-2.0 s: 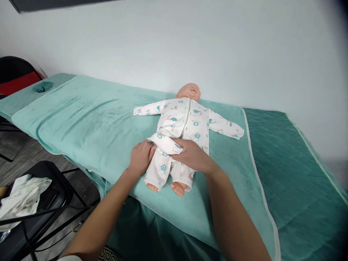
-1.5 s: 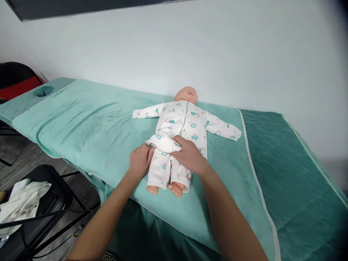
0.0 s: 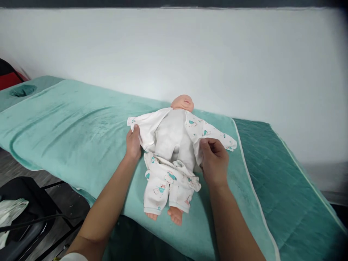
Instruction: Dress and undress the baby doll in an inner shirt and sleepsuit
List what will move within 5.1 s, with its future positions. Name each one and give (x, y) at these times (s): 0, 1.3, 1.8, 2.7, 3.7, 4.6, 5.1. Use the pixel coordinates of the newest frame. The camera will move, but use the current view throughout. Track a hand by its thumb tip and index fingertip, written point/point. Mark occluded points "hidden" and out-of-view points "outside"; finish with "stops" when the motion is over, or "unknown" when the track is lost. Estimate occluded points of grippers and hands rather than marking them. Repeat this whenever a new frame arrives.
white printed baby pants: (170, 183) (170, 183) (170, 183) (169, 182) (169, 178) (172, 164) (172, 165)
left hand: (138, 125)/(142, 124) (150, 148)/(151, 149) (151, 147)/(149, 151) (154, 155)/(157, 157) (155, 149)/(156, 151) (157, 128)/(156, 132) (165, 133)/(160, 132)
right hand: (202, 140)/(201, 144) (201, 165)/(199, 168) (198, 170)/(197, 173) (189, 182)/(196, 182) (194, 178)/(196, 182) (203, 132)/(204, 141) (193, 140)/(196, 145)

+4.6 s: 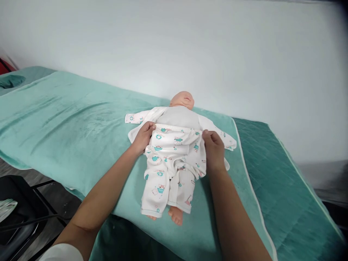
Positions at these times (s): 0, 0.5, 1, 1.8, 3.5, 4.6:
left hand: (157, 126)/(155, 130) (166, 132)/(160, 130) (161, 116)/(157, 120) (159, 128)/(161, 131) (163, 136)/(165, 131) (166, 134)/(167, 130)
right hand: (206, 131)/(206, 141) (195, 140)/(198, 144) (196, 135)/(198, 142) (199, 136)/(202, 146) (193, 143)/(197, 146) (191, 151)/(188, 153)

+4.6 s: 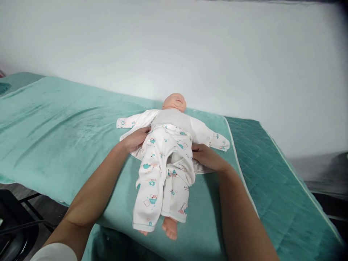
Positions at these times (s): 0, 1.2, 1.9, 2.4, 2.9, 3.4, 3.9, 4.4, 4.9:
white printed baby pants: (165, 168) (168, 166) (169, 164) (168, 166) (166, 166) (167, 163) (169, 157) (169, 155) (169, 154)
left hand: (158, 139)/(159, 134) (151, 127)/(153, 124) (153, 121)/(153, 125) (159, 127)/(159, 123) (159, 119)/(154, 120) (161, 115)/(160, 118) (159, 108)/(159, 111) (160, 117)/(168, 112) (151, 129)/(156, 119)
right hand: (184, 154)/(181, 157) (189, 142)/(190, 139) (190, 137)/(192, 136) (188, 135)/(189, 136) (182, 125)/(186, 133) (183, 120)/(185, 127) (185, 115)/(186, 121) (182, 124)/(179, 117) (187, 139)/(184, 130)

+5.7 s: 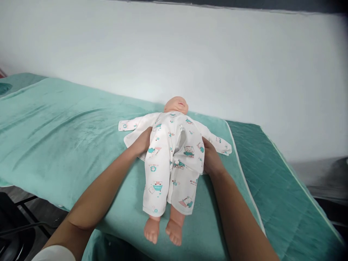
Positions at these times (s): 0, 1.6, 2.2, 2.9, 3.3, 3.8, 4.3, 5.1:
baby doll: (175, 140) (175, 142) (174, 141) (174, 139) (175, 136) (174, 138) (173, 147) (173, 147)
white printed baby pants: (173, 159) (172, 164) (167, 163) (168, 159) (171, 154) (169, 155) (168, 161) (170, 173)
right hand: (190, 144)/(189, 138) (187, 143)/(185, 139) (185, 146)/(182, 142) (185, 141)/(185, 134) (190, 139)/(191, 130) (191, 147)/(195, 137) (177, 216)/(178, 203) (188, 231)/(185, 229)

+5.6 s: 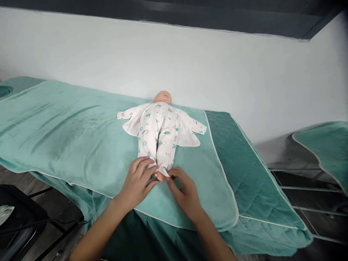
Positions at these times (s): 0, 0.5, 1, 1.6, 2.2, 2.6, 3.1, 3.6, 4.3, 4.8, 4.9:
left hand: (157, 180)/(161, 168) (164, 177)/(161, 175) (144, 178)/(144, 169) (141, 179)/(138, 178) (142, 139)/(146, 136) (152, 131)/(154, 129) (156, 141)/(156, 130) (145, 144)/(145, 147) (131, 128)/(124, 126) (128, 125)/(127, 129) (128, 124)/(126, 129)
right hand: (168, 177)/(166, 180) (173, 183)/(172, 185) (157, 184)/(149, 174) (151, 180)/(147, 179) (176, 147)/(174, 140) (169, 146)/(165, 141) (171, 149)/(167, 147) (173, 148)/(172, 152) (192, 139)/(197, 138) (185, 124)/(186, 127) (167, 133)/(169, 135)

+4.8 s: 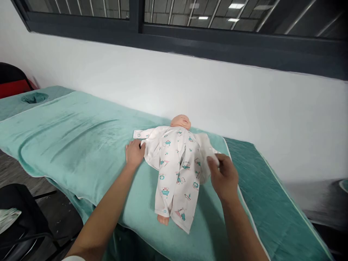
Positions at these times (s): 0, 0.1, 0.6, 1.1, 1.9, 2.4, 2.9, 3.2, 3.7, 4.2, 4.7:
white printed baby shirt: (178, 146) (178, 145) (177, 141) (177, 137) (180, 141) (182, 143) (185, 142) stops
left hand: (144, 144)/(141, 148) (144, 143)/(141, 149) (152, 132)/(149, 138) (176, 158)/(170, 161) (167, 150)/(164, 160) (181, 127)/(182, 127) (185, 123)/(184, 125) (186, 126)/(185, 128) (188, 126)/(186, 129) (185, 128)/(186, 130) (183, 130)/(186, 128)
right hand: (208, 158)/(209, 160) (188, 165)/(190, 167) (187, 135)/(186, 136) (187, 136)/(186, 137) (190, 136)/(187, 132) stops

